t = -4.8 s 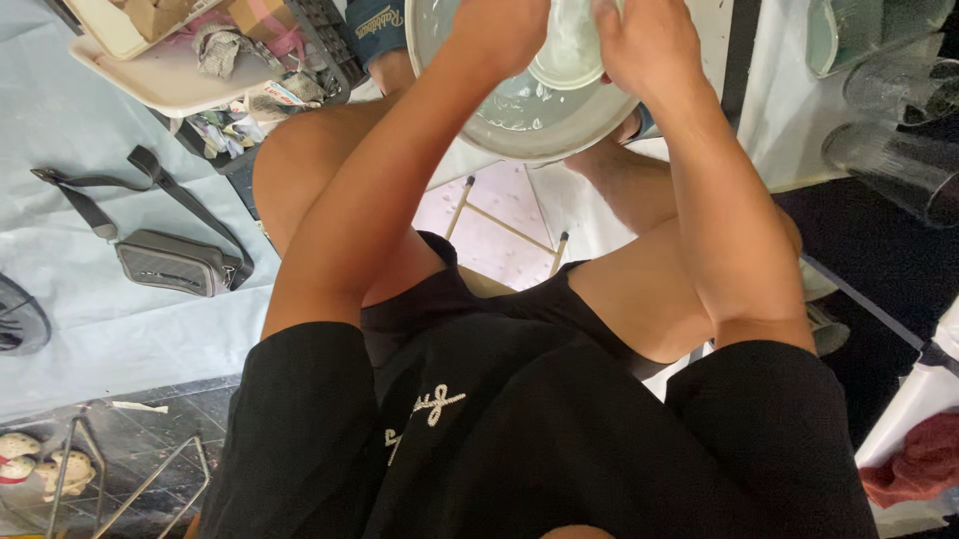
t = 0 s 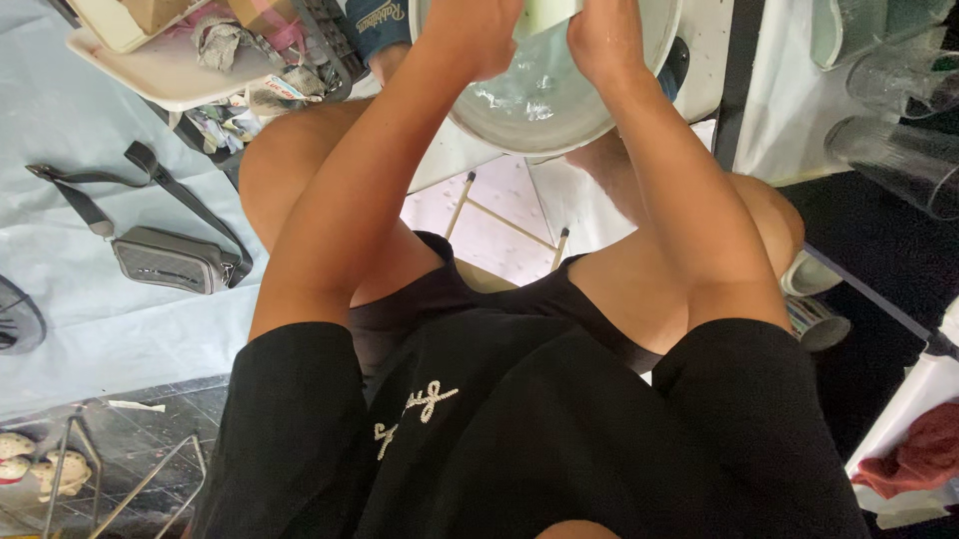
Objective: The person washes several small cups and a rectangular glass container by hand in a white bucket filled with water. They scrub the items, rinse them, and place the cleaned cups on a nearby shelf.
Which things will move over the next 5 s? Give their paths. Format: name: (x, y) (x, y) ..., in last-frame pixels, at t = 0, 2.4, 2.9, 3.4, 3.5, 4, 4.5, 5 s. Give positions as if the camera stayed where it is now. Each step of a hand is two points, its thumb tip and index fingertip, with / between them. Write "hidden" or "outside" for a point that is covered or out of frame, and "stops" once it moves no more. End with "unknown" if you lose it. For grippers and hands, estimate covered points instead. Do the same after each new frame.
pale green ceramic cup: (548, 13) (534, 29) (547, 14) (529, 44) (537, 49) (555, 32) (550, 17) (549, 8)

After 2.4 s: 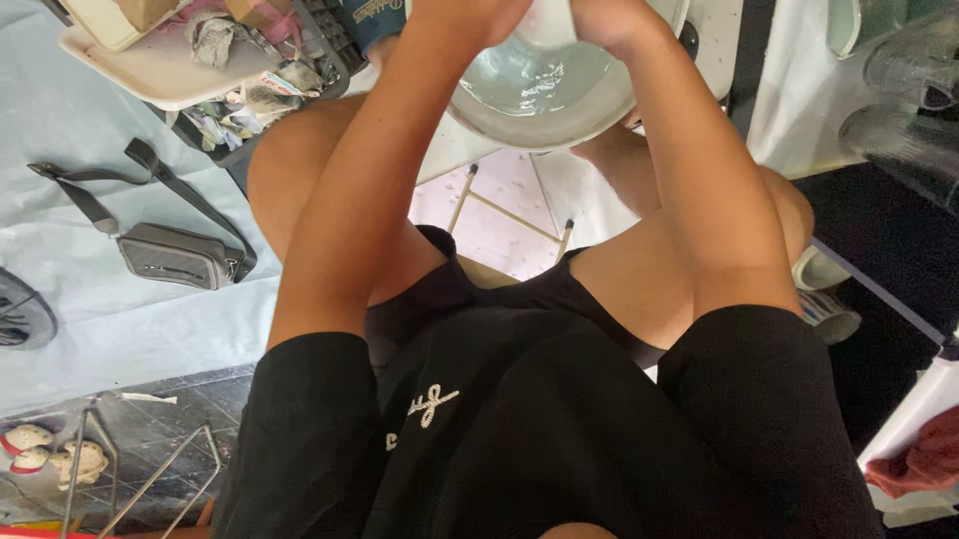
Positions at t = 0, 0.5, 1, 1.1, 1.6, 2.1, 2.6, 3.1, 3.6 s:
pale green ceramic cup: (548, 22) (561, 6) (543, 38) (552, 45) (574, 30) (569, 15) (567, 4) (563, 7) (559, 2)
right hand: outside/(555, 7) outside (573, 34)/outside (582, 35)/outside (605, 39)/outside (603, 0)/outside outside (571, 16)/outside outside

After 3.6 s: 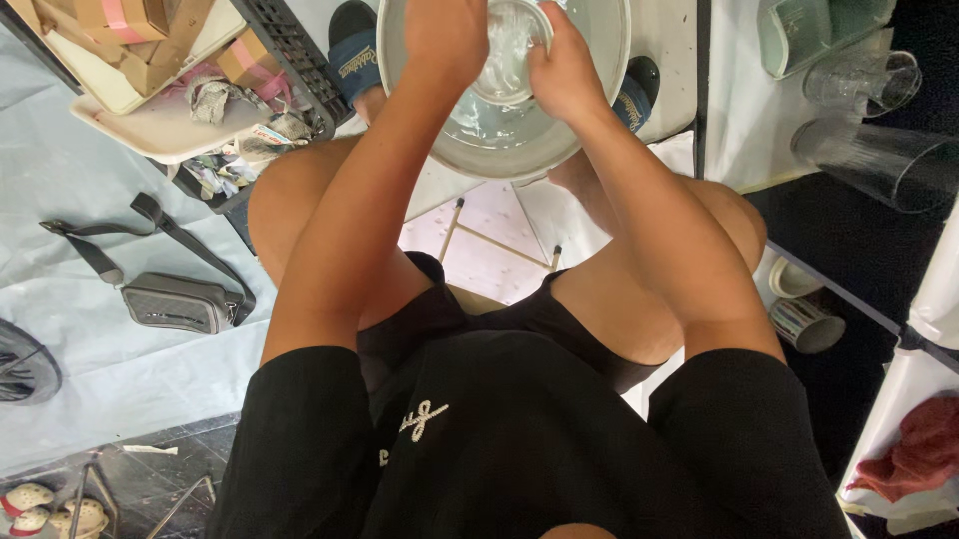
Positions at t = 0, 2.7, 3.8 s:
pale green ceramic cup: (508, 51) (522, 75) (530, 55)
left hand: (474, 17)/(477, 8) (481, 25)/outside (504, 33)/(505, 12)
right hand: (533, 43)/(527, 4) (541, 71)/(527, 48) (543, 54)/(556, 18)

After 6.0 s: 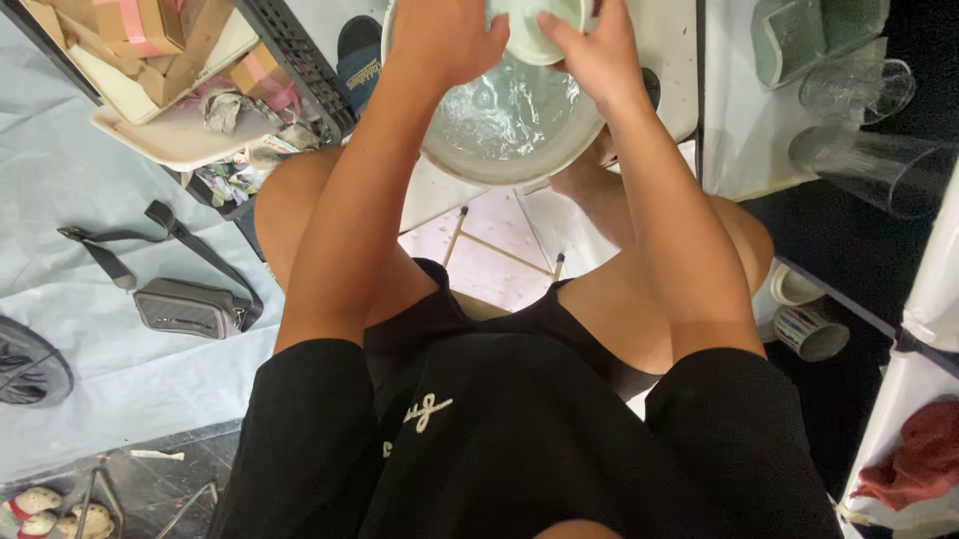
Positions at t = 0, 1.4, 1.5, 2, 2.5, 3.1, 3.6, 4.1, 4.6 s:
pale green ceramic cup: (538, 25) outside outside outside outside hidden hidden hidden hidden
green rectangular two-compartment container: (817, 33) (817, 33) (817, 33) (817, 33) (817, 33) (817, 33) (817, 33) (799, 7) (807, 130)
left hand: (501, 13)/(476, 9) (718, 286)/(756, 239) (721, 319)/(775, 273) (713, 345)/(769, 302) (711, 330)/(767, 293) (671, 269)/(712, 243) (655, 239)/(680, 221) (662, 244)/(681, 229) (633, 272)/(651, 246)
right hand: (548, 15)/outside outside outside outside outside (720, 68)/(763, 30) outside (730, 16)/(749, 11) (701, 157)/(729, 144)

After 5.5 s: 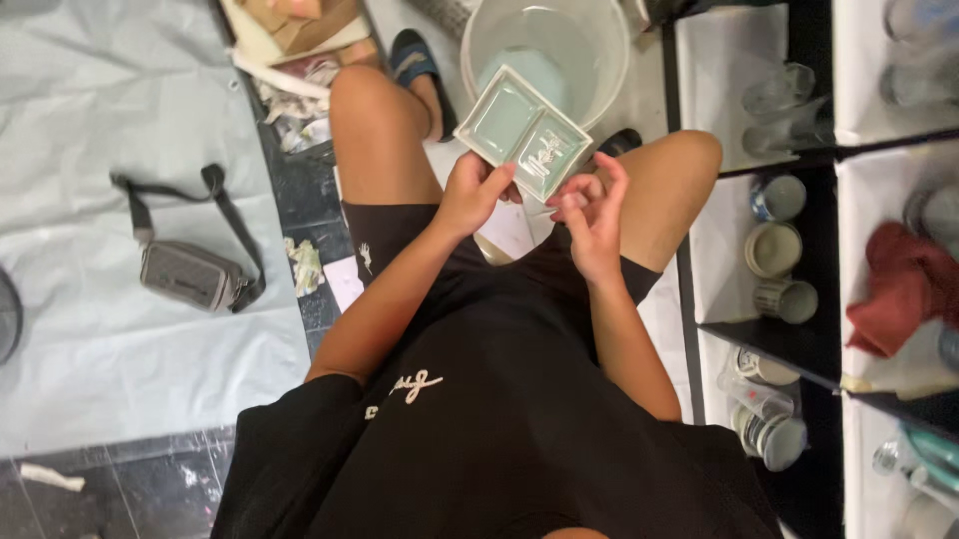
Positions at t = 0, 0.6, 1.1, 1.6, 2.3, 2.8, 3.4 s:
green rectangular two-compartment container: (523, 133) outside outside outside (551, 35) outside outside
left hand: (510, 159)/(516, 160) (572, 43)/(582, 32) outside outside outside outside outside
right hand: (566, 195)/(596, 149) (646, 6)/outside outside (582, 21)/(602, 12) (563, 50)/(568, 41) (594, 1)/(593, 10) outside

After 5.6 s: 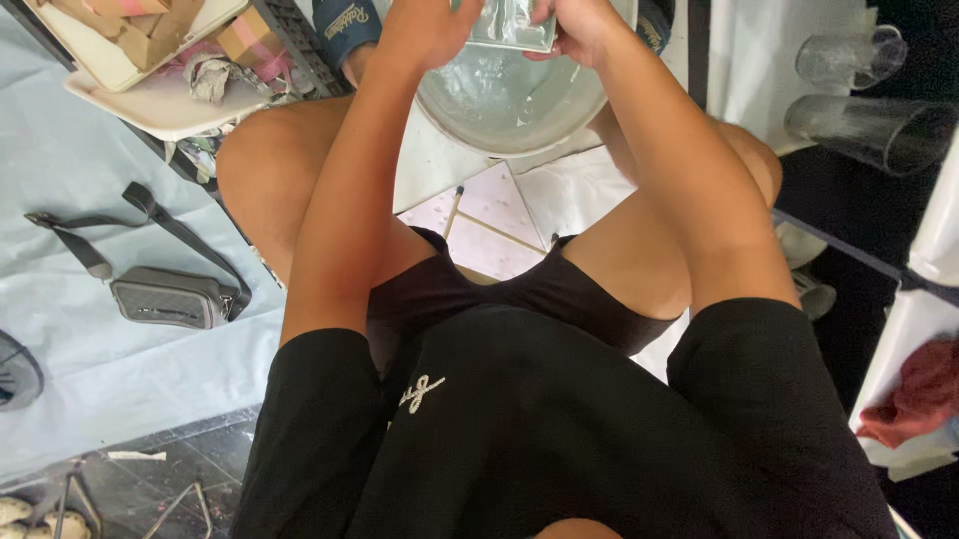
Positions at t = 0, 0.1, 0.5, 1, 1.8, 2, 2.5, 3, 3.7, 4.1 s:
green rectangular two-compartment container: (511, 21) (517, 21) (515, 10) outside outside outside (517, 24) (507, 43) (544, 3) outside
right hand: (537, 14)/(536, 16) (547, 16)/(546, 12) (538, 18)/outside outside outside outside (532, 21)/(543, 2) (515, 37)/(529, 18) (582, 6)/outside outside

